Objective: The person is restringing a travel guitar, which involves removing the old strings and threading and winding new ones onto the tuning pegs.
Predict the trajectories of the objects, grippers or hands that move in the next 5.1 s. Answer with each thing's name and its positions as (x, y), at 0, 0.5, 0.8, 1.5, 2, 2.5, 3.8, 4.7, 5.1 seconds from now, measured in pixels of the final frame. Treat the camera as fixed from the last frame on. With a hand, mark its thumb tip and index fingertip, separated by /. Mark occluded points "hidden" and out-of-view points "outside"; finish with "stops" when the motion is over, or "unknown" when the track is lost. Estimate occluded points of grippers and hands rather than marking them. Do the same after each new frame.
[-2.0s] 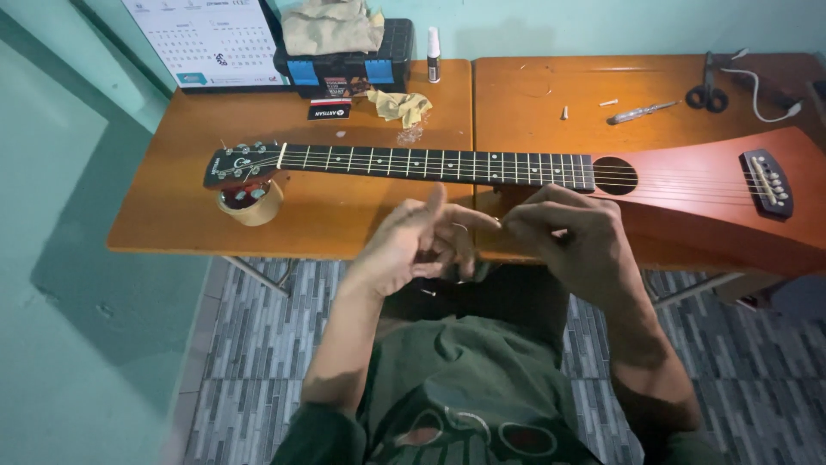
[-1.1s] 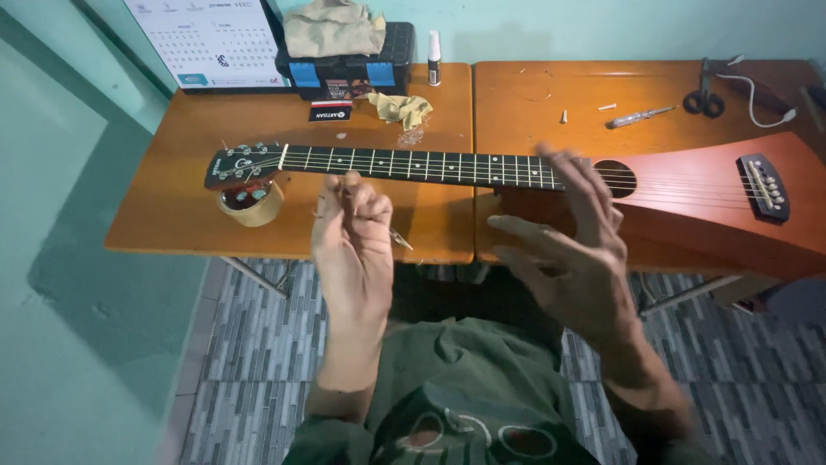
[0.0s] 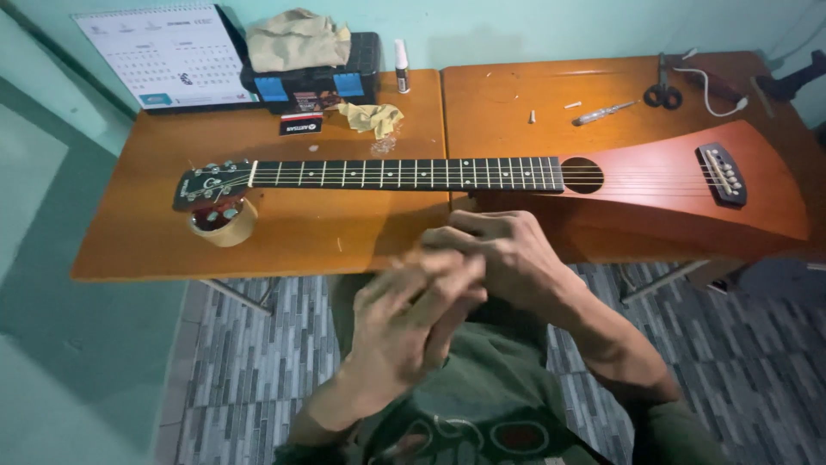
thin metal guitar string: (419, 252) (464, 188) (471, 170) (503, 153) (539, 139) (599, 137) (674, 146) (679, 143) (679, 140)
white bridge pin: (532, 118) (532, 118) (532, 118) (532, 118) (535, 104) (539, 90) (702, 141) (684, 145) (682, 143)
left hand: (474, 292)/(484, 258) (438, 206)/(456, 190) (456, 175)/(469, 174) (491, 157)/(499, 152) (529, 147)/(544, 145) (583, 154)/(599, 139) (643, 153)/(657, 156) (657, 149)/(662, 154) (659, 148)/(662, 154)
right hand: (461, 250)/(445, 246) (482, 196)/(477, 198) (498, 195)/(497, 125) (447, 192)/(436, 147) (541, 128)/(522, 114) (555, 110)/(549, 110) (705, 134)/(712, 129) (692, 147)/(691, 139) (695, 144)/(685, 143)

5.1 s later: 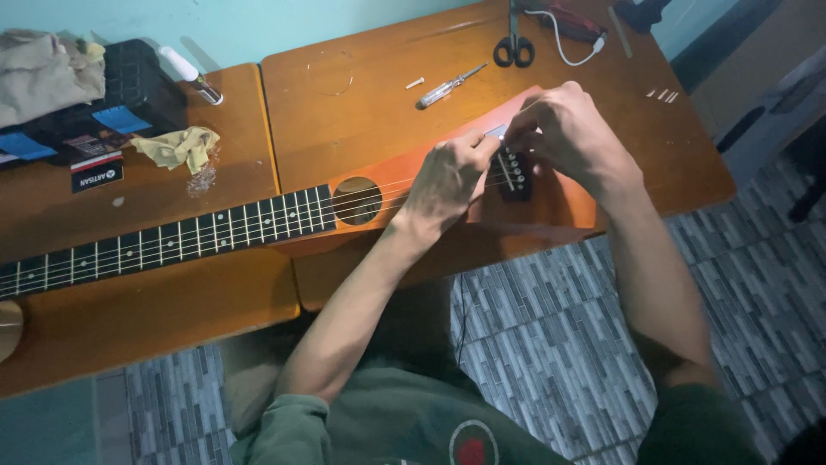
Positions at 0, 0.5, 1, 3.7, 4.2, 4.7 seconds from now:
thin metal guitar string: (498, 141) (492, 134) hidden (145, 230) (183, 219) (229, 215)
left hand: (481, 153)/(484, 161) (466, 151)/(484, 155) (487, 137)/(489, 134) outside outside outside
right hand: (519, 141)/(508, 141) (534, 134)/(520, 125) (514, 105)/(504, 126) unknown

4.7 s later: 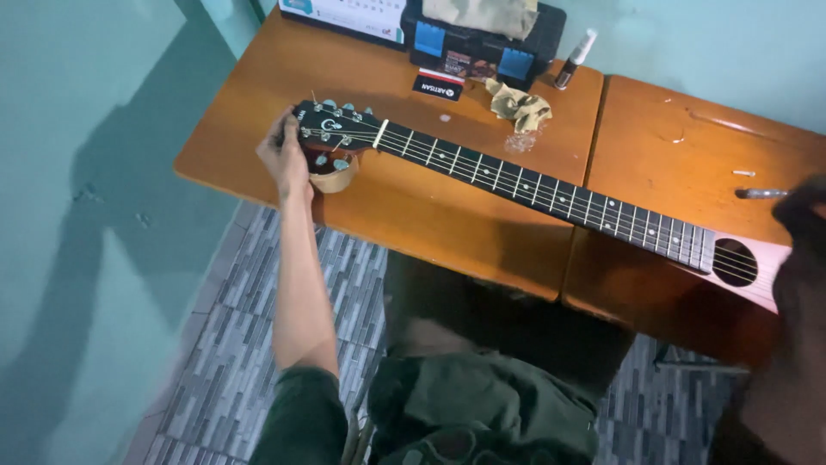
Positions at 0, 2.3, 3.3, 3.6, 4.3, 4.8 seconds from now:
thin metal guitar string: (542, 182) (509, 174) (336, 102) (335, 101) (344, 109) (352, 109)
left hand: (292, 118)/(296, 110) (509, 200)/(515, 162) (317, 102)/(319, 98) (333, 110)/(332, 100) (329, 107)/(332, 119) (334, 114)/(343, 116)
right hand: (778, 210)/(790, 209) (671, 163)/(674, 154) (348, 96)/(342, 99) (342, 94)/(338, 96) (364, 130)/(354, 126) (375, 132)/(358, 129)

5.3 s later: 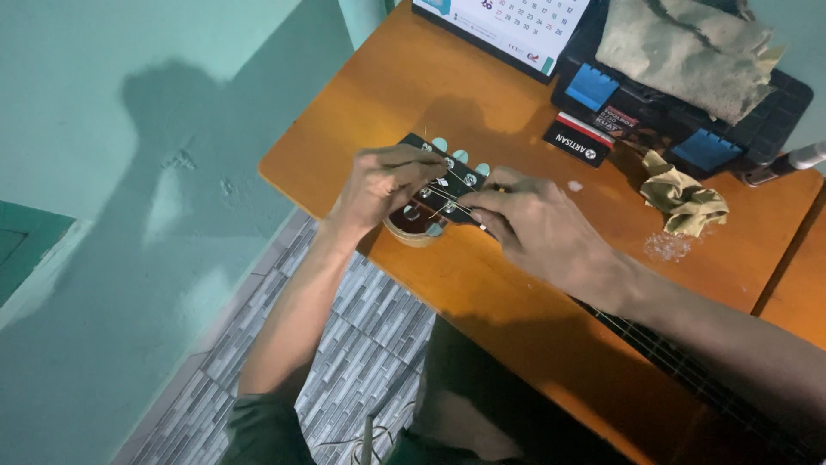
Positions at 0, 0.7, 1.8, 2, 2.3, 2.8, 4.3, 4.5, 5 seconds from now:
left hand: (437, 176)/(445, 178) (434, 177)/(439, 178) (439, 172)/(449, 172) (438, 171)/(455, 165) (442, 160)/(432, 172) (450, 166)/(440, 174) (450, 158)/(446, 166) (448, 155)/(445, 167) (461, 163)/(448, 174)
right hand: (479, 208)/(460, 200) (483, 203)/(463, 196) (484, 202)/(476, 195) (490, 194)/(487, 200) (489, 192)/(489, 205) (474, 206)/(474, 206) (473, 150)/(459, 141) (461, 148)/(451, 142) (464, 155)/(458, 147)

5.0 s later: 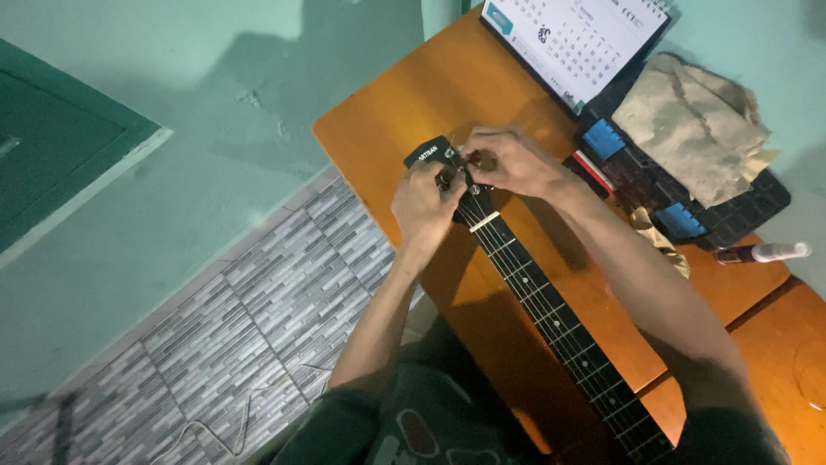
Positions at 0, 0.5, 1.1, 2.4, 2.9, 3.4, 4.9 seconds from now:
thin metal guitar string: (470, 191) (472, 197) (482, 207) (471, 194) stops
left hand: (465, 178)/(454, 183) (463, 205)/(457, 214) (474, 244)/(485, 218) (451, 194)/(433, 167) (457, 192)/(438, 165) stops
right hand: (470, 171)/(467, 163) (474, 174)/(470, 163) (469, 168)/(465, 158) (475, 165)/(471, 168) (470, 173)/(468, 166) (474, 169)/(468, 176) (471, 154)/(475, 179)

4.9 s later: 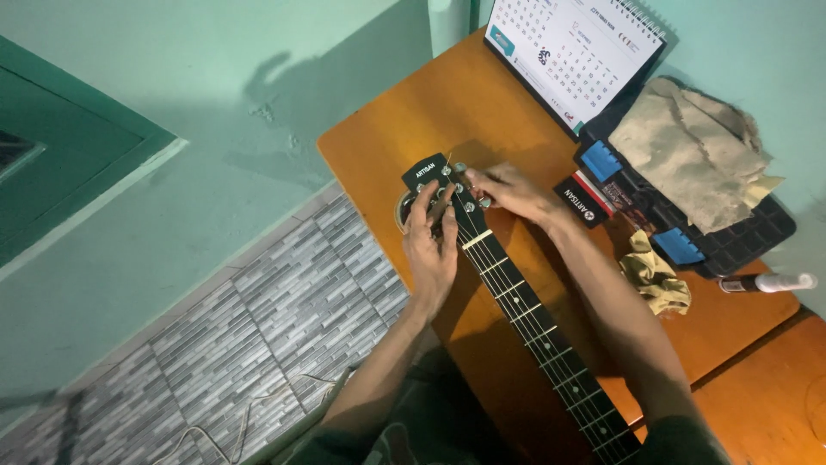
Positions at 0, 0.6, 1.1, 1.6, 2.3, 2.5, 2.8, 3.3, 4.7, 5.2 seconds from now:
left hand: (450, 212)/(438, 186) (450, 212)/(438, 185) (451, 213)/(439, 185) (450, 214)/(438, 187) (450, 215)/(430, 187) (449, 216)/(428, 188) (449, 216)/(427, 188) (450, 214)/(432, 193) (447, 214)/(433, 210) (448, 213)/(433, 211)
right hand: (472, 173)/(476, 197) (482, 160)/(474, 193) (480, 189)/(464, 185) (470, 186)/(466, 193) (466, 183)/(473, 197) (473, 194)/(466, 193) (478, 169)/(473, 194) (475, 193)/(467, 188) (483, 186)/(463, 185) (467, 179)/(475, 202)

